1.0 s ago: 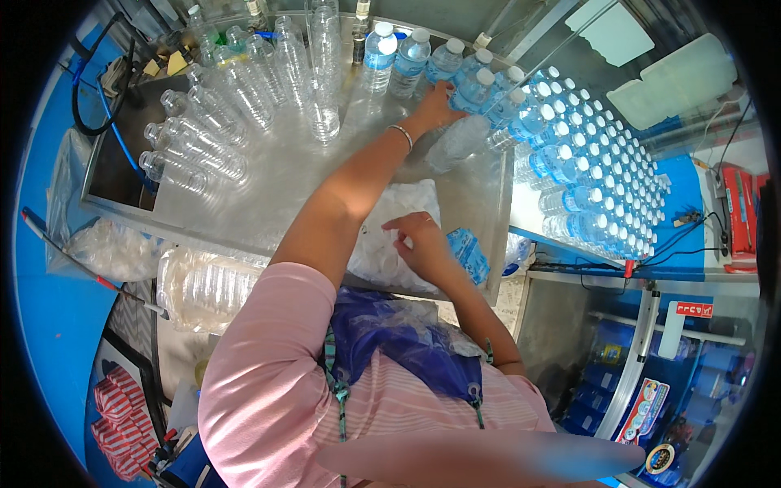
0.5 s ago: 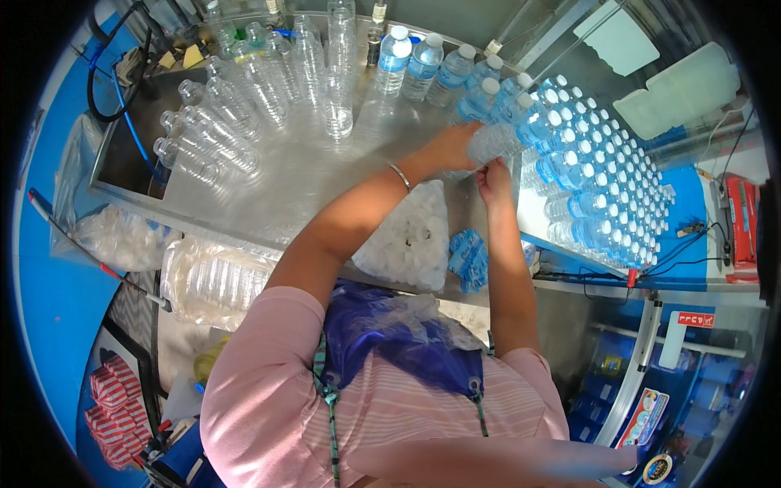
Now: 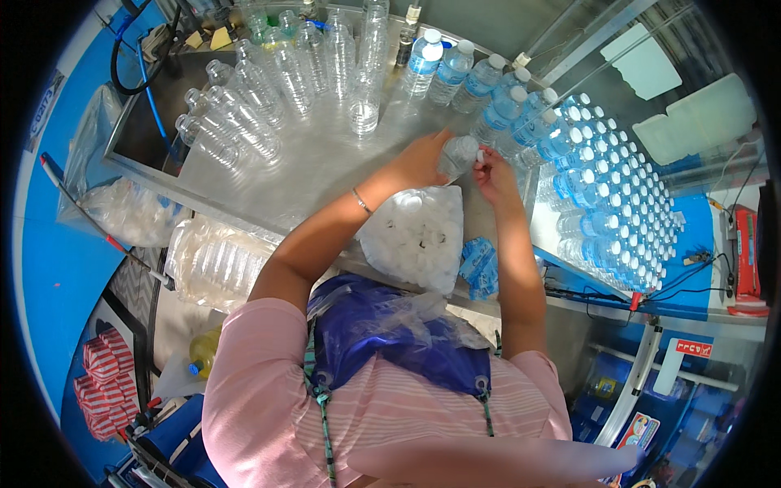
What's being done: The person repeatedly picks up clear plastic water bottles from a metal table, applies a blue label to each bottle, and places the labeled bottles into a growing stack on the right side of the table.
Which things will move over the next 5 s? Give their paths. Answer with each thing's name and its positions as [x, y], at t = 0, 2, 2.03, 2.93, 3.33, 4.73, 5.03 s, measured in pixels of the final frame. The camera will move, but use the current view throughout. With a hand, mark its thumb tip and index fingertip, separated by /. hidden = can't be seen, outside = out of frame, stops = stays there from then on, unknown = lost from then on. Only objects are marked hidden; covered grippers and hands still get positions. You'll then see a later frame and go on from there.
clear plastic bottle: [456, 159] [414, 152] [409, 149] [398, 140] [396, 140] [424, 198] [422, 213]
clear plastic bottle: [527, 155] [491, 161] [490, 158] [488, 170] [513, 181] hidden hidden
white bottle cap: [480, 156] [423, 135] [416, 133] [403, 122] [403, 122] [467, 144] [478, 164]
left hand: [448, 179]/[453, 135] [419, 179]/[411, 141] [414, 176]/[405, 139] [402, 165]/[395, 131] [402, 165]/[395, 132] [425, 220]/[432, 192] [419, 243]/[421, 199]
right hand: [483, 154]/[479, 145] [493, 154]/[520, 129] [494, 151]/[523, 127] [508, 149]/[486, 150] [511, 161]/[478, 161] [493, 147]/[485, 143] [489, 164]/[483, 147]

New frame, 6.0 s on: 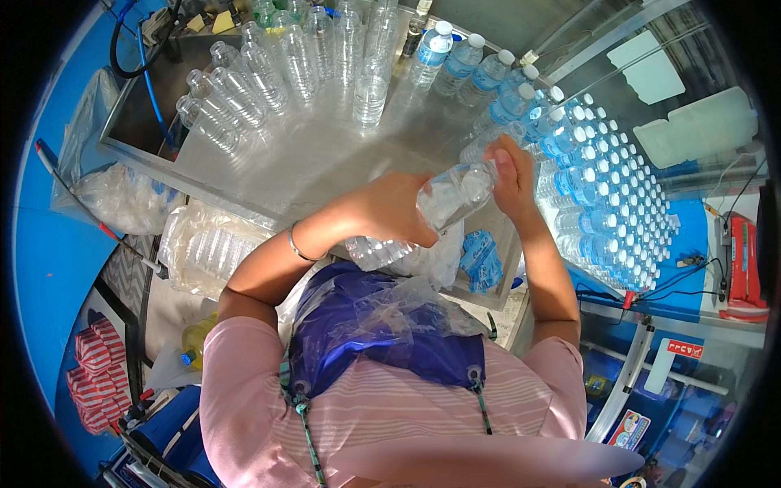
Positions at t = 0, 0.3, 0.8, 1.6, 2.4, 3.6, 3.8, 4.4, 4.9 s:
clear plastic bottle: [433, 207] [447, 181] [442, 119] [430, 127] [430, 127] [431, 127] [434, 124] [481, 94] [480, 95]
blue label sleeve: hidden hidden [474, 252] [465, 196] [436, 139] [428, 128] [430, 130] [478, 98] [481, 94]
white bottle cap: [492, 171] [500, 160] [460, 96] [449, 109] [449, 109] [452, 104] [454, 102] [499, 75] [499, 74]
left hand: [429, 240]/[429, 198] [432, 209]/[424, 166] [447, 147]/[426, 108] [465, 194]/[468, 192] [436, 148]/[435, 138] [437, 149]/[424, 110] [430, 153]/[416, 123] [472, 123]/[450, 97] [444, 163]/[464, 162]
right hand: [498, 148]/[488, 158] [514, 153]/[496, 155] [481, 252]/[487, 245] [476, 191]/[482, 175] [456, 141]/[456, 132] [440, 113]/[455, 96] [446, 119]/[463, 98] [436, 221]/[439, 208] [457, 189]/[477, 161]

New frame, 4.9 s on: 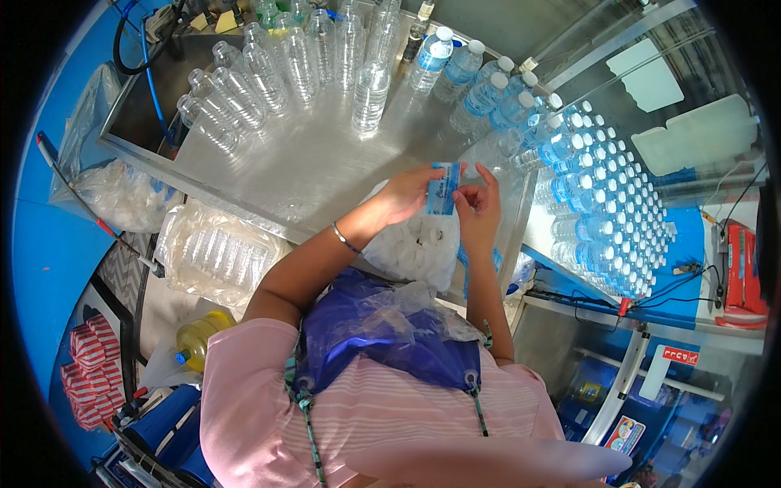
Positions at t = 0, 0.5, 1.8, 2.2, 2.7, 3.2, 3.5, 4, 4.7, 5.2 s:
clear plastic bottle: [370, 98] [370, 98] [370, 98] [370, 98] [370, 98] [376, 82] [369, 96] [369, 120] [364, 148] [364, 148]
clear plastic bottle: [209, 124] [209, 124] [206, 124] [255, 126] [320, 88] [325, 85] [325, 85] [325, 85] [322, 81] [372, 86]
blue label sleeve: [443, 188] [504, 225] hidden hidden hidden hidden hidden hidden hidden hidden
white bottle cap: hidden hidden hidden hidden [403, 200] [405, 165] [400, 119] [394, 111] [382, 96] [371, 110]
left hand: [442, 168]/[461, 168] [406, 209]/[416, 191] [229, 136]/[186, 137] [273, 139]/[244, 131] [336, 112]/[302, 93] [390, 109]/[357, 73] [380, 120]/[350, 89] [380, 151]/[360, 113] [331, 101]/[304, 83] [367, 119]/[349, 89]
right hand: [454, 194]/[475, 167] [504, 232]/[519, 214] [421, 210]/[425, 202] [424, 217]/[425, 209] [407, 204]/[399, 192] [400, 163]/[393, 157] [396, 117]/[391, 109] [369, 95]/[360, 95] [386, 106]/[376, 89] [366, 142]/[361, 121]

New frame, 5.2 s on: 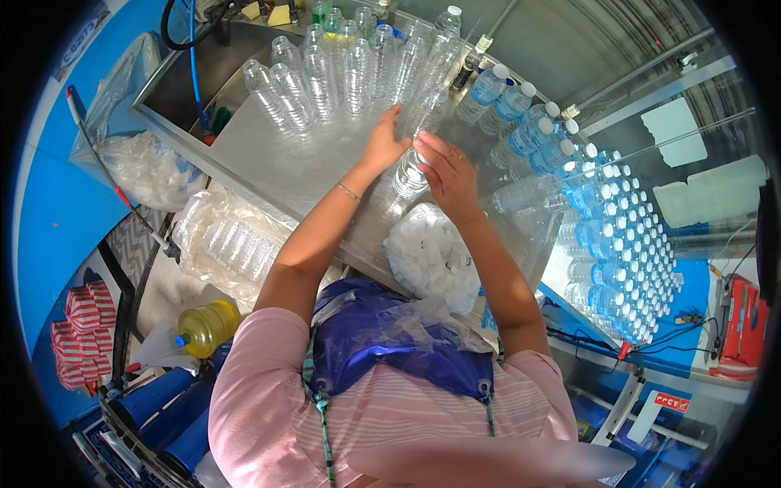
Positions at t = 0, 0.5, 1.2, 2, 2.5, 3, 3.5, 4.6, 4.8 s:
clear plastic bottle: [412, 173] [394, 164] [342, 134] [342, 136] [348, 133] [402, 217] [421, 231] [414, 233] [412, 229]
clear plastic bottle: [423, 110] [435, 98] [423, 116] [459, 133] [425, 121] stops
white bottle cap: [422, 135] [409, 145] [346, 109] [343, 110] [353, 104] [446, 142] [481, 172] [485, 180] [477, 187]
left hand: [413, 141]/[399, 108] [400, 185]/[381, 147] [356, 154]/[332, 122] [357, 155]/[332, 124] [366, 155]/[345, 135] [406, 221]/[425, 203] [417, 257]/[440, 231] [404, 251]/[436, 238] [413, 255]/[426, 221]
right hand: [418, 168]/[416, 146] [418, 103]/[445, 77] [412, 105]/[445, 79] [453, 106]/[416, 122] [409, 114]/[444, 88] [452, 133]/[430, 128] [484, 169]/[474, 156] [494, 171]/[481, 174] [478, 165]/[470, 173]

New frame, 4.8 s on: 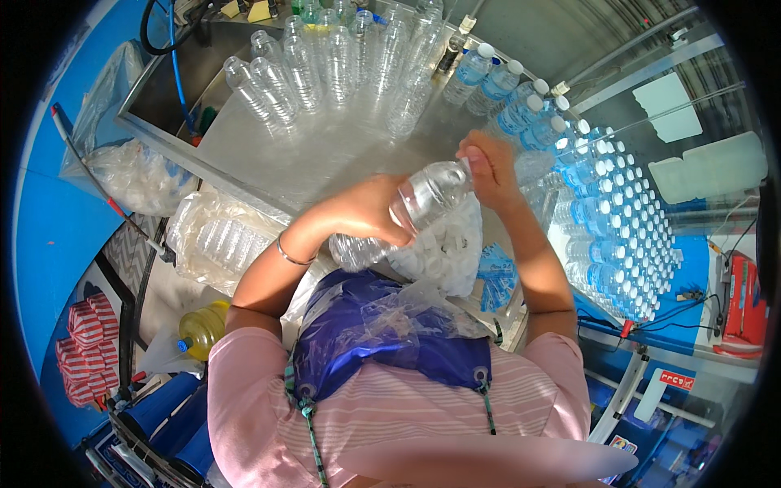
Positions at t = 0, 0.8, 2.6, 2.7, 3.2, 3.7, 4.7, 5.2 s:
clear plastic bottle: [535, 167] [535, 167] [535, 167] [535, 167] [493, 160] [476, 158] [442, 148] [443, 147]
clear plastic bottle: [403, 213] [379, 136] stops
clear plastic bottle: [339, 67] [339, 67] [324, 82] [322, 88] [499, 187] [521, 174] [505, 189] [524, 209]
white bottle cap: [467, 167] [375, 111] stops
white bottle cap: hidden hidden [524, 168] [515, 159] [502, 150] [492, 144] [455, 132] [455, 133]
left hand: [405, 241]/[416, 205] [388, 151]/[351, 125] [337, 54]/[335, 35] [332, 62]/[330, 42] [483, 188]/[501, 142] [466, 180]/[461, 136] [437, 172]/[436, 132] [437, 173]/[436, 133]
right hand: [466, 145]/[459, 154] [431, 248]/[435, 243] [517, 174]/[520, 156] [508, 166]/[514, 143] [487, 196]/[527, 159] [513, 173]/[546, 158] [538, 163]/[526, 158] [549, 177]/[530, 172]

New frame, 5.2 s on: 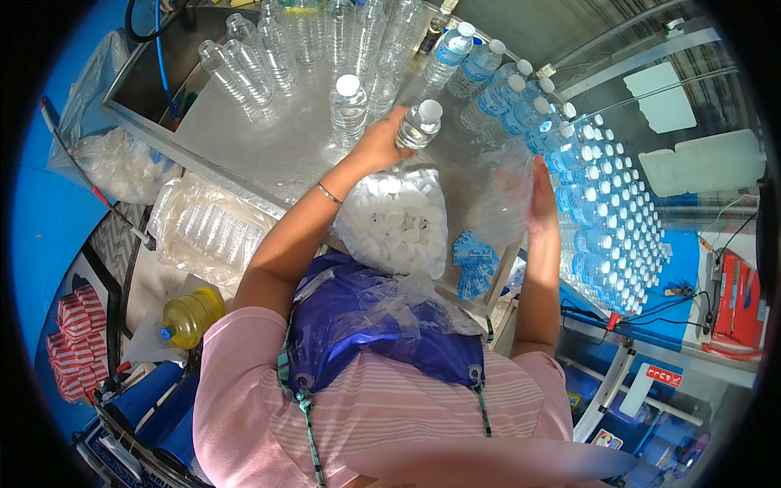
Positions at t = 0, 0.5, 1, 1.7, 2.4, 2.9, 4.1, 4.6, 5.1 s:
clear plastic bottle: [417, 127] [415, 131] [415, 131] [415, 131] [416, 122] [445, 143] [433, 173] [445, 114] [438, 116]
clear plastic bottle: [503, 192] [502, 158] stops
blue label sleeve: hidden hidden [466, 247] [457, 139] [416, 121] [445, 140] [434, 171] [443, 115] [440, 114]
white bottle cap: [430, 111] [429, 111] [429, 111] [429, 111] [435, 104] [487, 81] [487, 136] [469, 96] [459, 93]
left hand: [413, 154]/[413, 113] [398, 168]/[376, 133] [411, 186]/[412, 159] [423, 158]/[413, 124] [424, 146]/[409, 93] [437, 190]/[453, 158] [421, 209]/[417, 158] [443, 141]/[435, 103] [430, 155]/[417, 118]
right hand: [531, 161]/[512, 155] [500, 153]/[534, 143] [470, 247]/[468, 241] [461, 143]/[466, 133] [427, 111]/[431, 92] [510, 86]/[482, 68] [490, 117]/[484, 127] [473, 245]/[474, 237] [484, 225]/[485, 222]

